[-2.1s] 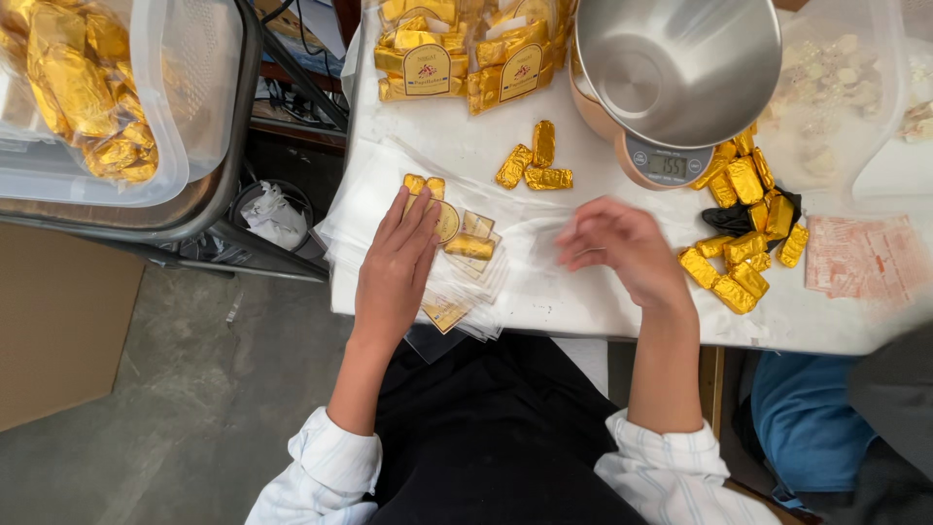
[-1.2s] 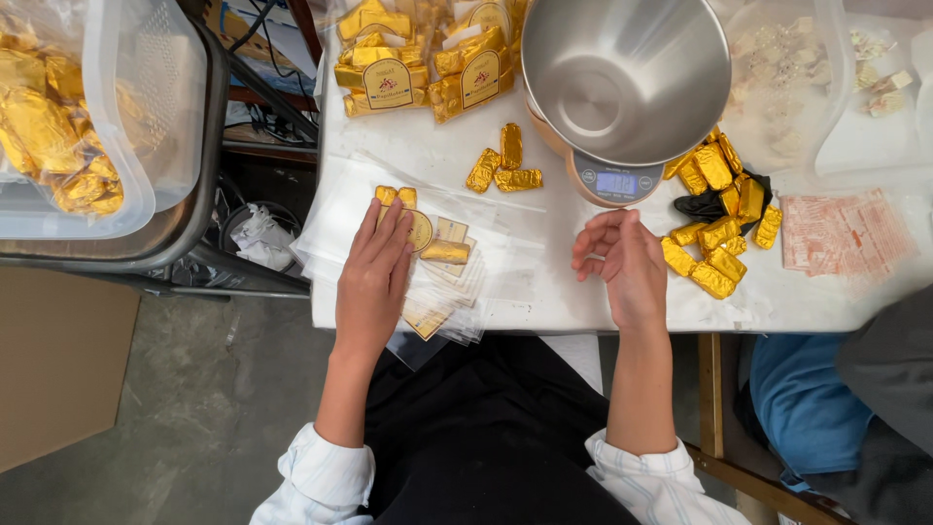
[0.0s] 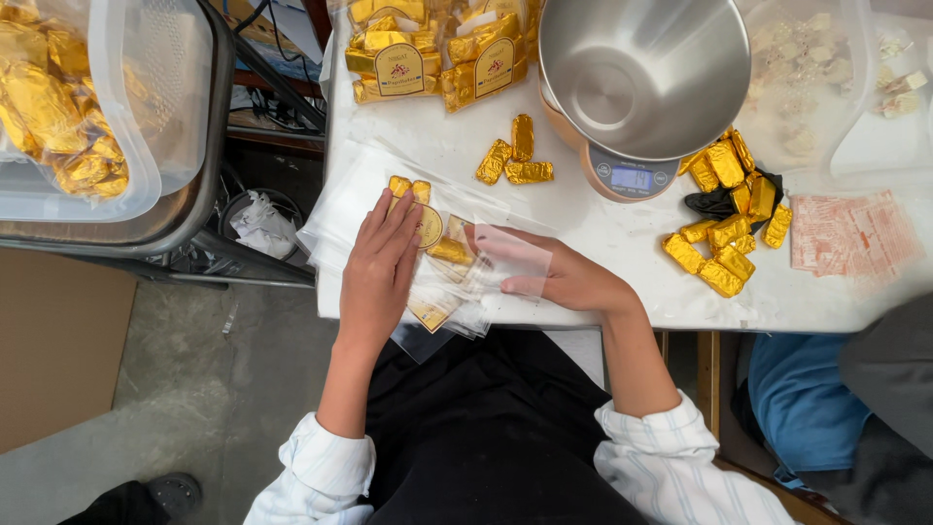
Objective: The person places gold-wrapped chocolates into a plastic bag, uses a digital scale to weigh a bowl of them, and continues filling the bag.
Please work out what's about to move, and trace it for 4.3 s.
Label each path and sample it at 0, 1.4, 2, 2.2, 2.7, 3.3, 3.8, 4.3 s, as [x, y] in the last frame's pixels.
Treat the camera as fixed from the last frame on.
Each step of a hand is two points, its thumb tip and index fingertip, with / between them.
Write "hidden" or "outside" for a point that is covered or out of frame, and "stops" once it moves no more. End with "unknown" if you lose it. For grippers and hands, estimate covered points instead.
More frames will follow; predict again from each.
clear plastic bag with gold label: [440, 238] [454, 235] [469, 232] stops
gold-wrapped chocolate: [450, 252] [431, 257] stops
left hand: [418, 240]/[421, 206] [417, 237]/[422, 206] [536, 175]/[575, 170] [515, 174]/[555, 165] [464, 155]/[506, 139] [459, 150]/[495, 132] [456, 152]/[491, 137] [465, 139]/[502, 122]
right hand: [498, 286]/[471, 239] [494, 260]/[470, 258] [640, 243]/[651, 190] [616, 245]/[630, 189] [662, 195]/[692, 158] [645, 139]/[647, 95] [643, 85]/[646, 39] [659, 165]/[657, 126]

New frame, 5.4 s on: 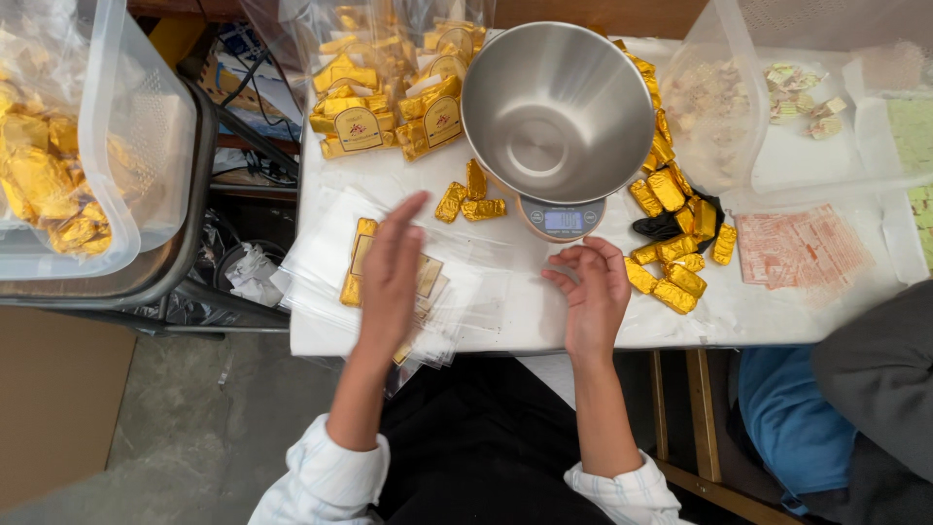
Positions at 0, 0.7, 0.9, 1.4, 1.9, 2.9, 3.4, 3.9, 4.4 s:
clear plastic bag with gold label: [418, 268] [391, 264] [390, 266] [393, 265] [400, 264] [370, 257] [400, 262] stops
gold-wrapped chocolate: [484, 209] [484, 209] [484, 209] [484, 209] [484, 209] [531, 272] [478, 263] [504, 270] [396, 296]
left hand: [418, 227]/[427, 195] [378, 249]/[384, 223] [367, 244]/[382, 220] [366, 243]/[382, 218] [380, 249]/[390, 225] [455, 322]/[465, 211] [387, 261]/[369, 211] [368, 251]/[371, 219] [366, 254]/[373, 221]
right hand: [587, 257]/[585, 240] [520, 302]/[504, 294] [496, 312]/[483, 306] [448, 315]/[413, 303] [551, 256]/[546, 266] [550, 271]/[554, 262] [501, 269]/[497, 260] [531, 274]/[527, 263] [439, 296]/[410, 281]

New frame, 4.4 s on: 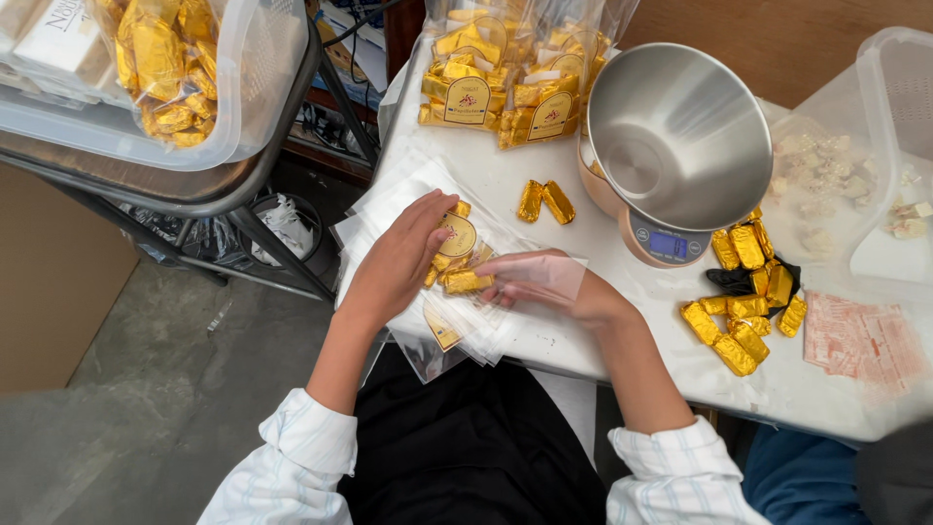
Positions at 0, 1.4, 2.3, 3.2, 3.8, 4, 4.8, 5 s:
clear plastic bag with gold label: [469, 251] [473, 252] [474, 251] [462, 235] [457, 235] [458, 240] [467, 249] [468, 252]
gold-wrapped chocolate: [468, 281] [476, 236] stops
gold-wrapped chocolate: [557, 203] [557, 203] [557, 203] [566, 212] [572, 260] [549, 280] [497, 288] [480, 285]
left hand: [448, 230]/[457, 200] [447, 230]/[460, 206] [446, 233]/[460, 211] [424, 227]/[453, 198] [402, 214]/[426, 174] [405, 251]/[437, 183] [446, 265]/[459, 182] [443, 262]/[448, 182]
right hand: [505, 293]/[476, 271] [515, 297]/[485, 254] [530, 277]/[510, 257] [559, 236]/[549, 217] [577, 274]/[559, 246] [560, 287]/[530, 257] [521, 298]/[496, 282] [503, 292]/[480, 269]

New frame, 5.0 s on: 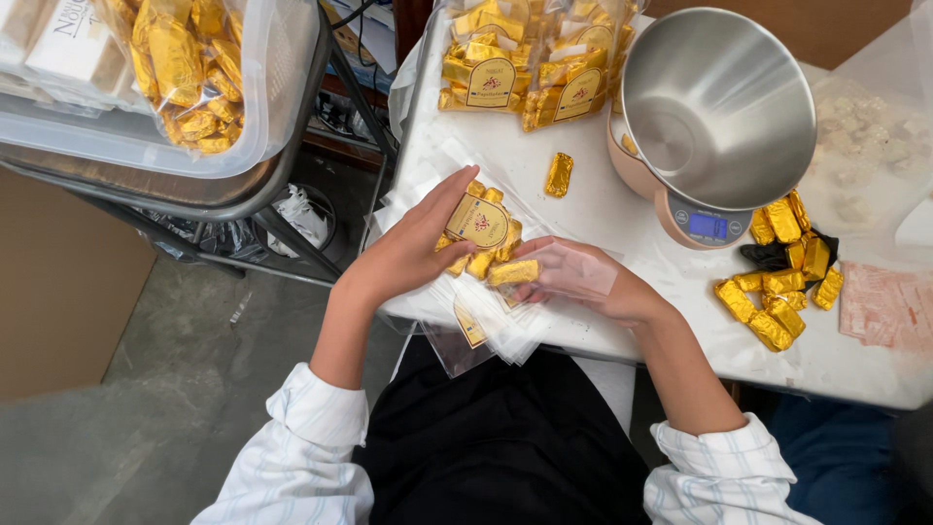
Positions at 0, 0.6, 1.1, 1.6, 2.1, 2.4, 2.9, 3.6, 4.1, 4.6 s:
gold-wrapped chocolate: [513, 273] [497, 263] [498, 261] [496, 258] [496, 263] hidden hidden hidden hidden [505, 264]
left hand: [475, 251]/[475, 168] [464, 246]/[478, 188] [485, 242]/[491, 192] [464, 242]/[499, 199] [493, 257]/[507, 202] [501, 257]/[519, 226] [500, 257]/[518, 229] [498, 260]/[517, 230] [500, 257]/[517, 225] [511, 222]/[513, 208]
right hand: [537, 278]/[511, 255] [535, 285]/[514, 253] [537, 284]/[515, 252] [536, 280]/[512, 241] [533, 281]/[510, 259] [534, 285]/[508, 250] [540, 286]/[520, 253] [536, 290]/[513, 262] [535, 293]/[512, 239] [547, 317]/[523, 248]

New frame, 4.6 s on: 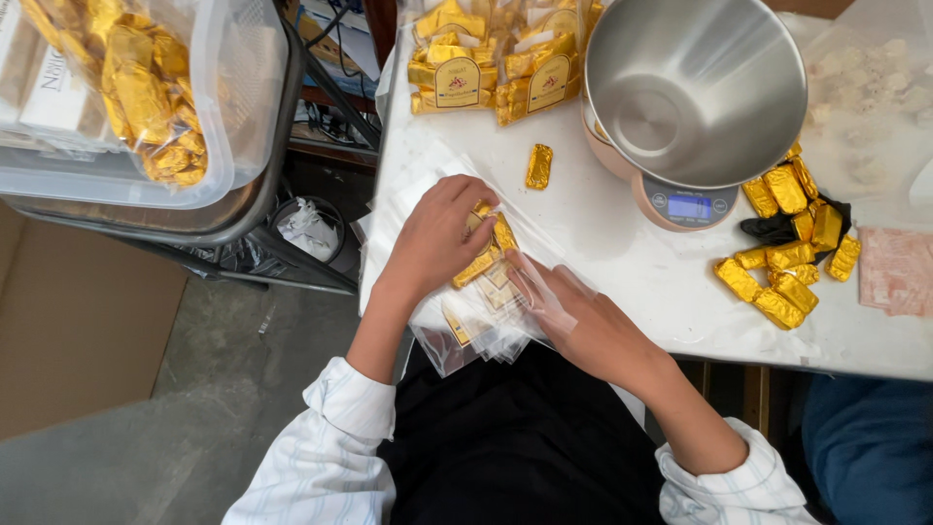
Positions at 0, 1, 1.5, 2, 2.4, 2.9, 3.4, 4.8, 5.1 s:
clear plastic bag with gold label: [491, 248] [484, 254] [483, 257] [483, 257] [484, 260] [484, 263] [485, 262] [473, 264] [473, 263]
gold-wrapped chocolate: [477, 265] [469, 273] [463, 277] [462, 277] stops
left hand: [493, 220]/[494, 206] [482, 227]/[502, 203] [481, 229]/[504, 193] [484, 225]/[503, 190] [483, 214]/[500, 207] [485, 213]/[500, 209] [487, 212]/[500, 208] [452, 266]/[463, 205] [473, 295]/[472, 217]
right hand: [530, 313]/[501, 246] [529, 311]/[492, 272] [522, 318]/[495, 271] [517, 311]/[493, 282] [515, 304]/[492, 278] [513, 304]/[498, 260] [512, 310]/[490, 264] [512, 304]/[482, 252] [509, 303]/[480, 250]

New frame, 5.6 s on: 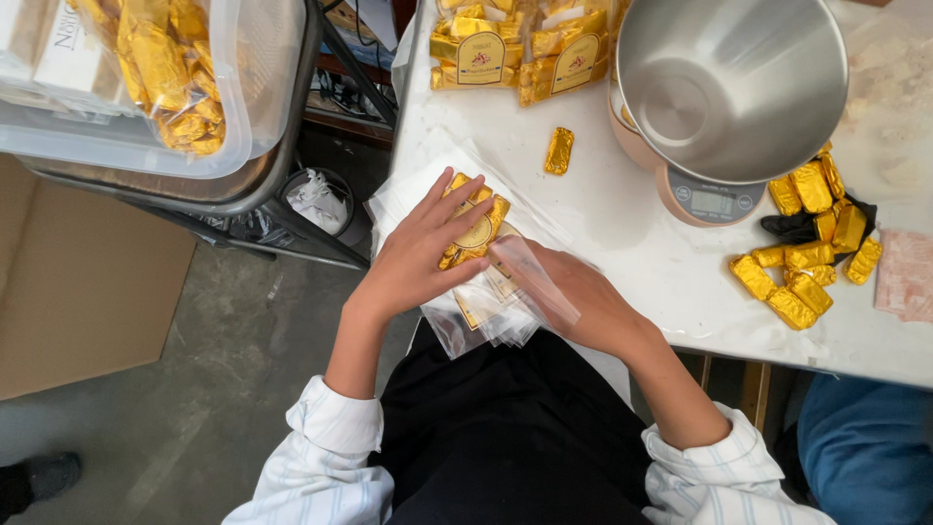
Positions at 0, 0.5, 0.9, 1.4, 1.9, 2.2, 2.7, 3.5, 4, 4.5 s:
clear plastic bag with gold label: [488, 239] [485, 234] [482, 235] [481, 233] [484, 233] [526, 235] [619, 241] stops
gold-wrapped chocolate: [752, 277] [752, 277] [752, 277] [752, 277] [752, 277] [752, 277] [752, 277] [762, 281] [762, 250] [715, 245]
pair of gold-wrapped chocolates: [800, 302] [800, 302] [800, 302] [800, 302] [800, 302] [800, 302] [800, 302] [799, 302] [835, 317] [745, 262]
left hand: [491, 266]/[495, 207] [492, 258]/[478, 197] [495, 268]/[467, 194] [497, 268]/[463, 193] [494, 252]/[492, 204] [519, 261]/[521, 211] [585, 280]/[598, 228] [734, 298]/[774, 269] [752, 255]/[760, 231] [704, 249]/[722, 217]
right hand: [511, 283]/[488, 245] [507, 274]/[494, 244] [507, 288]/[487, 270] [511, 282]/[482, 277] [511, 289]/[483, 242] [565, 270]/[550, 223] [700, 278]/[695, 257] [776, 308]/[825, 279] [815, 304]/[866, 281] [727, 267]/[776, 222]

